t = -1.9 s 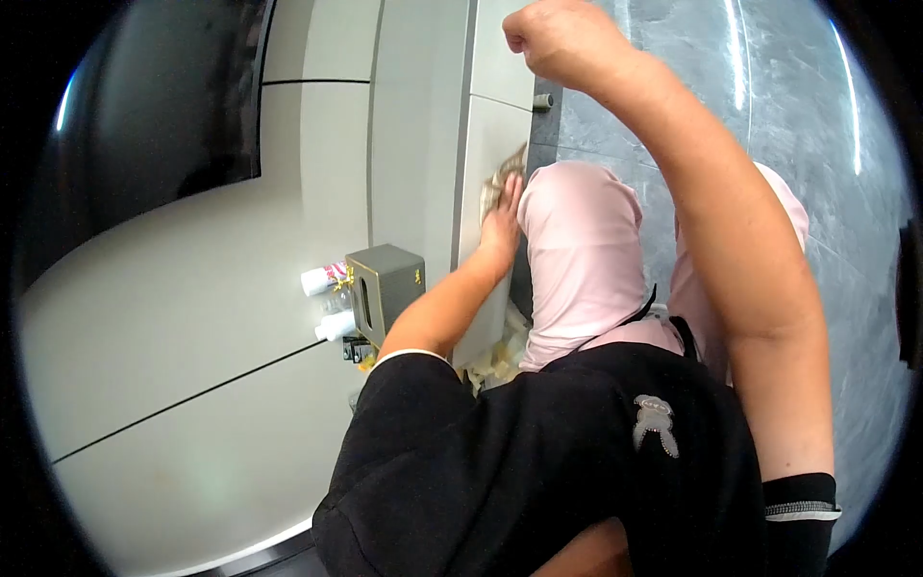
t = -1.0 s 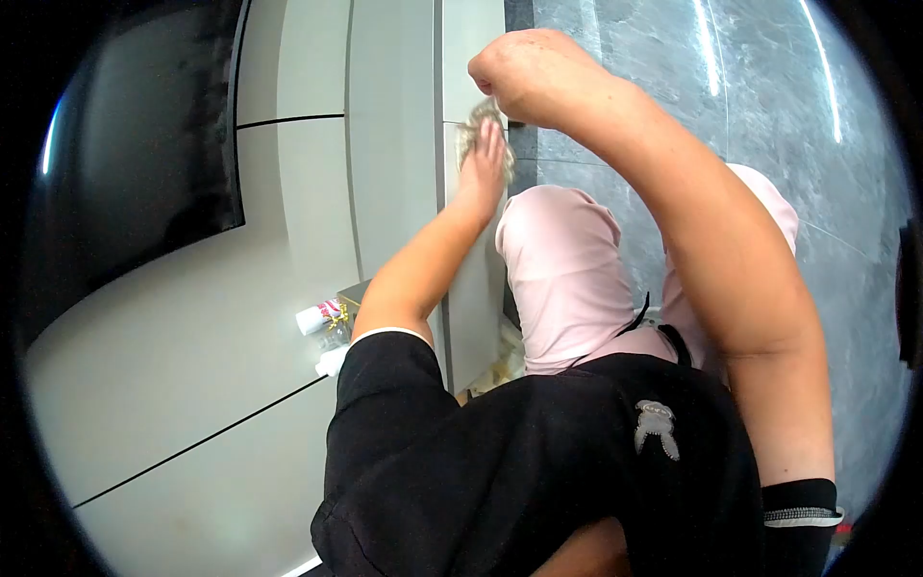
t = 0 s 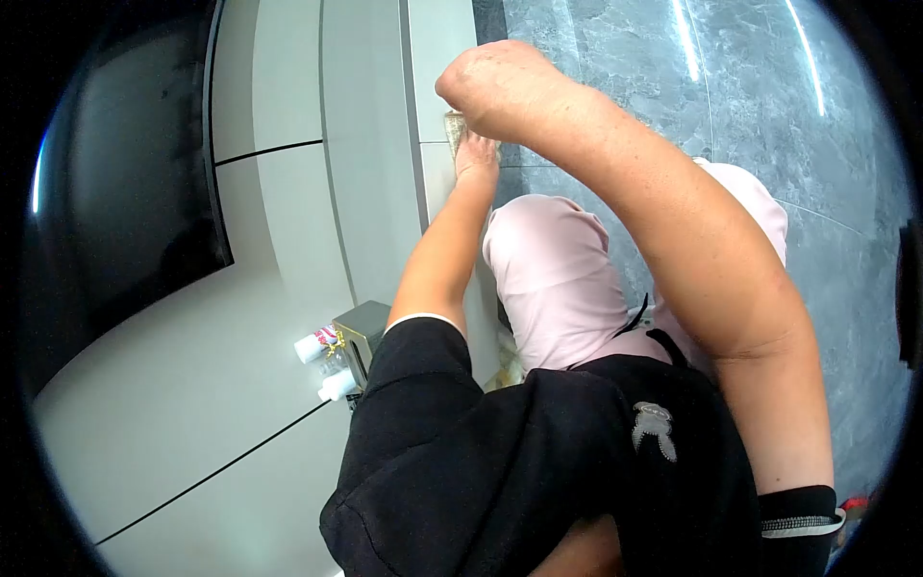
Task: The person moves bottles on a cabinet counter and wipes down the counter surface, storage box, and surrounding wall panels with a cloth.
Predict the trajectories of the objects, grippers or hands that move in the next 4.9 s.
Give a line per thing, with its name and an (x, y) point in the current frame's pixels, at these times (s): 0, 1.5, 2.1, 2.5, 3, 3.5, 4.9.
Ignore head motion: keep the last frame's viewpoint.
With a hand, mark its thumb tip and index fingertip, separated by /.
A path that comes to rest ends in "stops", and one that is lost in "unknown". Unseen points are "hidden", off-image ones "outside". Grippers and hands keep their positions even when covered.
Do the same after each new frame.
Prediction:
beige cleaning cloth: (460, 133) (429, 110) (432, 314) (405, 242) (418, 275) (381, 266) (352, 268)
left hand: (494, 149)/(494, 119) (456, 140)/(447, 105) (450, 321)/(417, 304) (416, 225)/(385, 222) (421, 272)/(392, 265) (383, 262)/(364, 268) (352, 254)/(352, 283)
right hand: (488, 104)/(482, 101) (482, 98)/(471, 98) (485, 174)/(476, 168) outside outside (436, 343)/(459, 331) (406, 152)/(424, 137)

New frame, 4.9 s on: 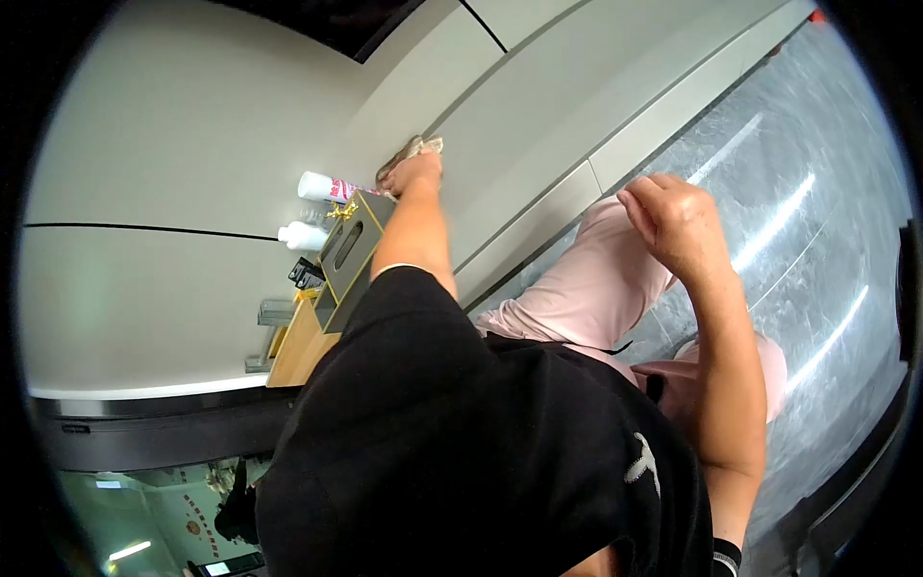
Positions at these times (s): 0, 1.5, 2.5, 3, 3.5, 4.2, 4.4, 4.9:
beige cleaning cloth: (408, 159) (452, 135) (471, 131) (500, 160) (582, 150) (750, 182) (701, 199) (715, 189)
left hand: (422, 150)/(394, 168) (466, 130)/(455, 110) (492, 131)/(482, 105) (525, 164)/(518, 134) (547, 127)/(567, 118) (669, 131)/(676, 137) (693, 119)/(721, 146) (717, 153)/(731, 147)
right hand: (626, 195)/(645, 202) (634, 230)/(648, 234) (659, 195)/(676, 206) (647, 187)/(663, 195) (641, 131)/(635, 151) (732, 144)/(719, 100) (708, 147)/(689, 149) (723, 143)/(722, 153)

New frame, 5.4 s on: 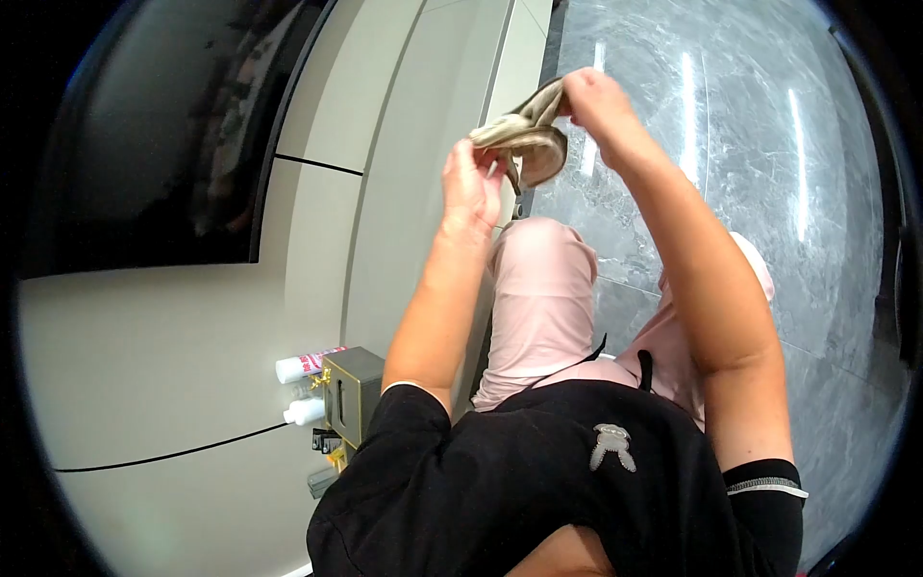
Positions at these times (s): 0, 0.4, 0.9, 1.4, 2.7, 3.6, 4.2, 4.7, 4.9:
beige cleaning cloth: (528, 138) (499, 126) (529, 157) (483, 159) (427, 259) (446, 196) (419, 277) (373, 284) (365, 289)
left hand: (469, 139)/(481, 132) (383, 158)/(397, 144) (428, 154)/(443, 147) (425, 145)/(445, 135) (459, 244)/(444, 210) (479, 188)/(455, 156) (442, 270)/(416, 241) (387, 270)/(361, 261) (374, 267)/(352, 269)
right hand: (556, 80)/(554, 93) (600, 32)/(589, 40) (576, 58)/(586, 58) (526, 84)/(513, 92) (504, 157)/(495, 170) (533, 129)/(523, 141) (529, 137)/(518, 150) (527, 106)/(523, 117) (537, 111)/(537, 122)

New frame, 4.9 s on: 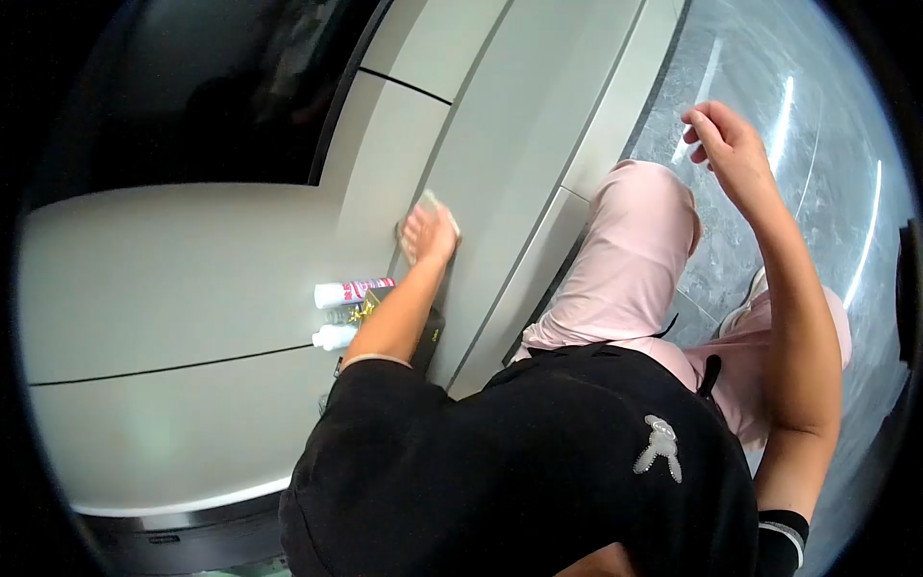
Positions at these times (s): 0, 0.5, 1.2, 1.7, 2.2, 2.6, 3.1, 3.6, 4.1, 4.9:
beige cleaning cloth: (428, 225) (469, 123) (417, 222) (416, 228) (255, 277) (237, 218) (195, 171) (365, 126) (396, 88) (356, 182)
left hand: (445, 204)/(418, 200) (495, 116)/(476, 91) (420, 206)/(400, 228) (415, 212)/(407, 215) (251, 283)/(246, 257) (267, 181)/(226, 179) (248, 101)/(223, 82) (378, 127)/(373, 101) (425, 96)/(427, 68) (379, 198)/(388, 172)
right hand: (694, 114)/(685, 123) (668, 106)/(661, 117) (655, 103)/(644, 109) (644, 101)/(636, 108) (641, 111)/(639, 119) (654, 135)/(655, 140) (661, 132)/(665, 137) (676, 146)/(679, 146) (676, 148)/(677, 147) (674, 166)/(679, 167)

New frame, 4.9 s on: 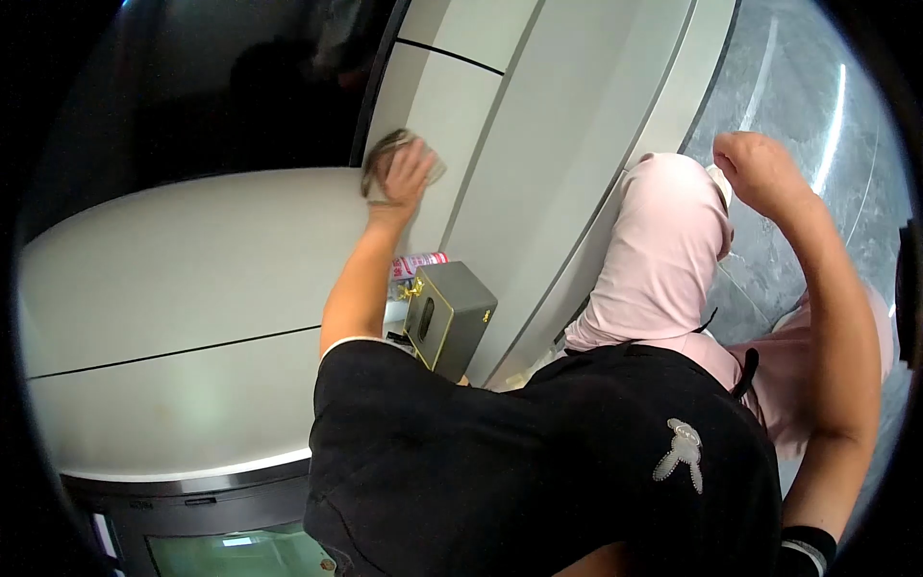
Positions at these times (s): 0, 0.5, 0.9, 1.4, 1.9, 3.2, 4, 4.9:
beige cleaning cloth: (398, 164) (339, 187) (393, 207) (441, 179) (488, 49) (429, 45) (415, 8) outside
left hand: (422, 180)/(430, 154) (375, 196)/(378, 162) (400, 238)/(420, 214) (449, 214)/(463, 183) (505, 83)/(520, 44) (455, 42)/(439, 17) (444, 2)/outside outside
right hand: (725, 157)/(731, 158) (735, 160)/(740, 161) (726, 165)/(731, 166) (734, 207)/(732, 201) (740, 216)/(737, 210) (739, 205)/(740, 202) stops

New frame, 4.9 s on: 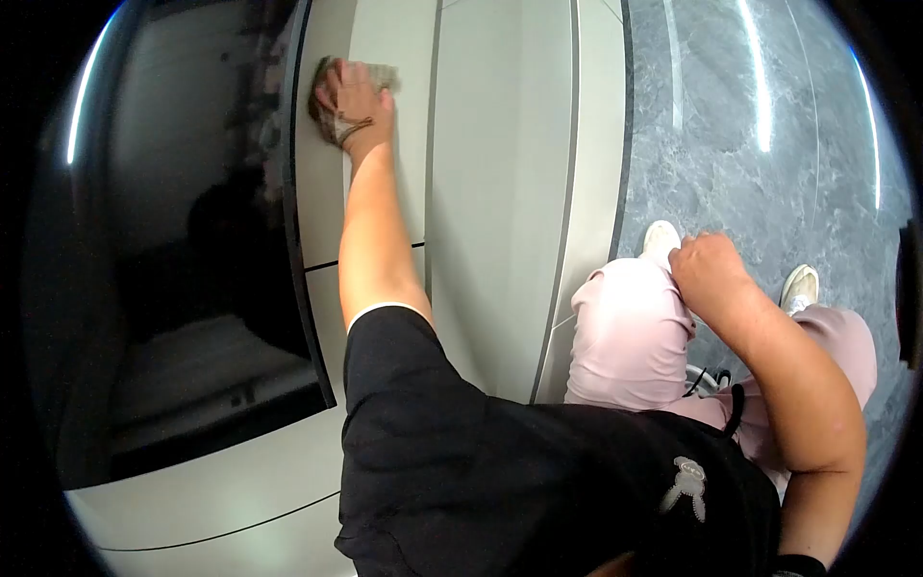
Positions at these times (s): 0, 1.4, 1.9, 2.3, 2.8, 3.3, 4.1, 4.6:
beige cleaning cloth: (350, 98) (329, 66) (404, 66) (330, 28) (409, 33) (412, 72) (353, 310) (371, 319)
left hand: (377, 94)/(351, 69) (367, 54)/(337, 30) (429, 72)/(421, 43) (355, 11)/outside (425, 40)/(427, 17) (433, 72)/(430, 50) (361, 261)/(356, 238) (379, 297)/(362, 289)
right hand: (689, 276)/(690, 272) (698, 286)/(698, 279) (694, 280)/(695, 273) (698, 290)/(699, 282) (698, 285)/(699, 278) (729, 231)/(727, 228) (782, 139)/(784, 138) (779, 196)/(780, 191)

